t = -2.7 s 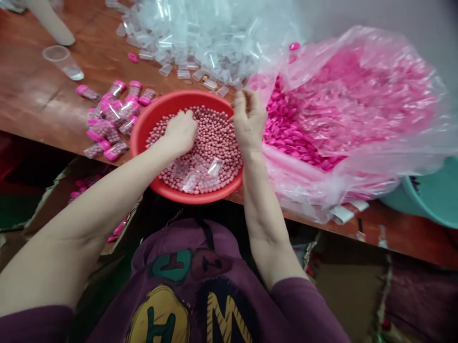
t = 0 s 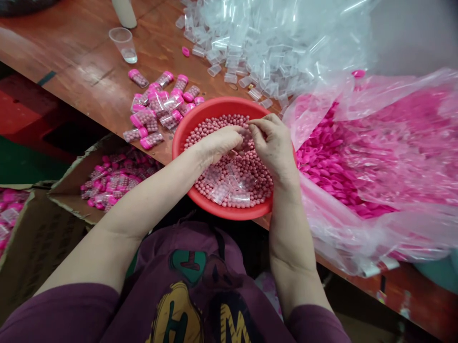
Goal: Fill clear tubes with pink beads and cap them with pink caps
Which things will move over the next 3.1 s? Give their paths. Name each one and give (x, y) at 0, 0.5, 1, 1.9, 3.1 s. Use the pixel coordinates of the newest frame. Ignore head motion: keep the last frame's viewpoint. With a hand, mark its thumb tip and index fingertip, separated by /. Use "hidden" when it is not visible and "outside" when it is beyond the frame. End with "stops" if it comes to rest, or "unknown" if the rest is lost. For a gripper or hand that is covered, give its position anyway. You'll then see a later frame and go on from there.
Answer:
clear plastic tube: (245, 139) (231, 119) (246, 128) (249, 133) (248, 133)
pink cap: hidden (238, 142) (250, 117) (257, 120) (254, 126)
left hand: (243, 150)/(252, 137) (235, 118)/(240, 114) (248, 141)/(250, 132) (256, 130)/(254, 133) (254, 134)/(250, 139)
right hand: (252, 122)/(246, 124) (239, 141)/(239, 138) (258, 131)/(252, 113) (261, 121)/(258, 118) (265, 126)/(271, 108)

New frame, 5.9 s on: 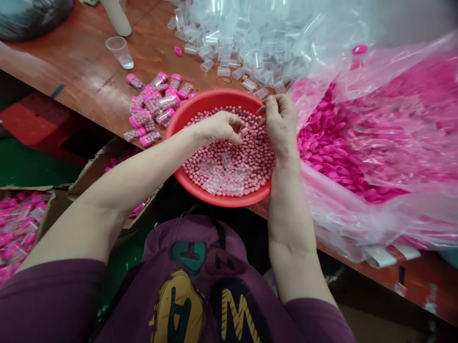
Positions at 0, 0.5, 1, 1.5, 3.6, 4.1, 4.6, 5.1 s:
clear plastic tube: (240, 131) (233, 122) (230, 126) (226, 132) (224, 122) (224, 115) (229, 118) (225, 116)
pink cap: hidden hidden hidden hidden (310, 111) (232, 103) (233, 106) (228, 105)
left hand: (241, 143)/(243, 134) (235, 127)/(240, 119) (229, 128)/(236, 122) (229, 130)/(233, 126) (231, 97)/(231, 113) (226, 122)/(231, 111) (233, 113)/(237, 110) (231, 105)/(230, 112)
right hand: (266, 91)/(260, 105) (239, 116)/(238, 117) (232, 124)/(243, 123) (227, 130)/(232, 125) (302, 123)/(312, 116) (233, 104)/(233, 100) (234, 101)/(229, 107) (226, 109)/(224, 110)

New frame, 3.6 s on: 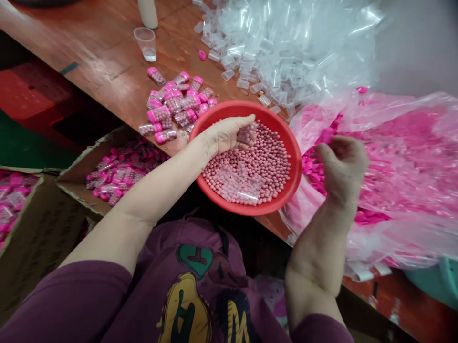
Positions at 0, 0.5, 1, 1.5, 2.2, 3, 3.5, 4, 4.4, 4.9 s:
pink cap: (326, 137) (258, 117) (259, 120) (255, 118) (252, 120) (249, 122) (248, 122) (250, 119) (253, 117) (255, 119)
left hand: (258, 111)/(255, 126) (250, 134)/(258, 124) (257, 127)/(263, 125) (258, 119)/(257, 125) (252, 125)/(252, 128) (252, 124)/(249, 129) (249, 123)/(249, 126) (250, 122)/(251, 124) (250, 121)/(251, 121) (256, 122)/(256, 122)
right hand: (316, 146)/(327, 142) (261, 118)/(258, 114) (264, 116)/(253, 119) (256, 122)/(249, 122) (237, 140)/(249, 115) (235, 139)/(244, 117) (235, 138)/(246, 114) (236, 138)/(246, 110) (246, 130)/(249, 109) (258, 119)/(252, 114)

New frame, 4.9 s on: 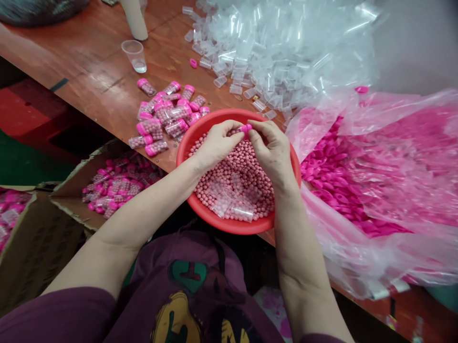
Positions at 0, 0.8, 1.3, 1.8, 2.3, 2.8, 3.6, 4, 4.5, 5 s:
clear plastic tube: hidden hidden hidden (237, 178) (245, 157) (242, 153) (253, 148) (240, 147) (241, 155) (234, 137)
left hand: (246, 132)/(247, 132) (253, 128)/(243, 137) (255, 127)/(244, 138) (192, 88)/(190, 65) (239, 163)/(250, 160) (235, 157)/(239, 156) (254, 166)/(255, 156) (247, 137)/(245, 147) (246, 146)/(242, 154) (240, 119)/(243, 132)
right hand: (248, 130)/(242, 124) (231, 147)/(237, 122) (228, 145)/(234, 130) (229, 181)/(236, 175) (244, 151)/(243, 146) (260, 128)/(255, 132) (259, 136)/(252, 135) (246, 151)/(245, 136) (237, 161)/(247, 155) (325, 154)/(317, 147)

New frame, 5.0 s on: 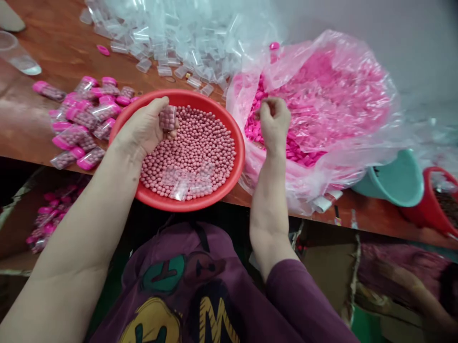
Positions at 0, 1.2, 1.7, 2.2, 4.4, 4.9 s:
clear plastic tube: (168, 118) (185, 120) (181, 120) (180, 123) (176, 108) hidden
pink cap: hidden (188, 106) (181, 108) (179, 108) (171, 96) hidden
left hand: (167, 98)/(173, 110) (191, 116)/(188, 122) (188, 113)/(183, 122) (188, 112)/(182, 120) (169, 103)/(174, 100) (144, 133)/(158, 130)
right hand: (258, 110)/(251, 106) (185, 101)/(191, 109) (181, 105)/(186, 115) (182, 112)/(181, 113) (173, 132)/(171, 105) (178, 172)/(170, 165)

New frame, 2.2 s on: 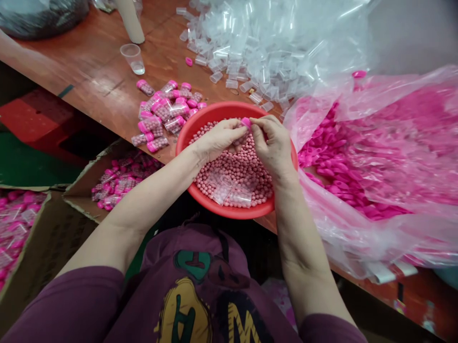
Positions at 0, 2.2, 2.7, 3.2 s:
clear plastic tube: (241, 135) (239, 121) hidden hidden
pink cap: (245, 123) (238, 110) hidden hidden
clear plastic tube: hidden hidden (223, 167) (233, 138)
left hand: (252, 127)/(245, 134) (234, 115)/(240, 114) (208, 137)/(218, 136) (228, 148)/(237, 139)
right hand: (247, 126)/(244, 126) (228, 141)/(235, 118) (221, 178)/(217, 170) (236, 137)/(236, 137)

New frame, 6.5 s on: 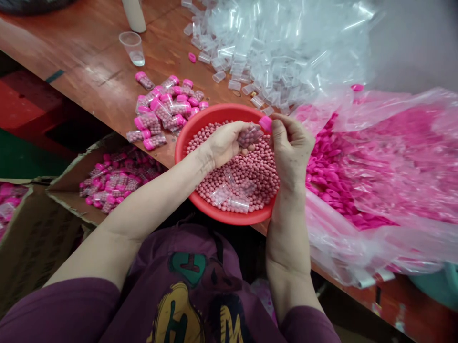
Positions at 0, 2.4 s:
left hand: (256, 124)/(258, 130) (209, 114)/(218, 113)
right hand: (260, 119)/(256, 115) (230, 161)/(233, 157)

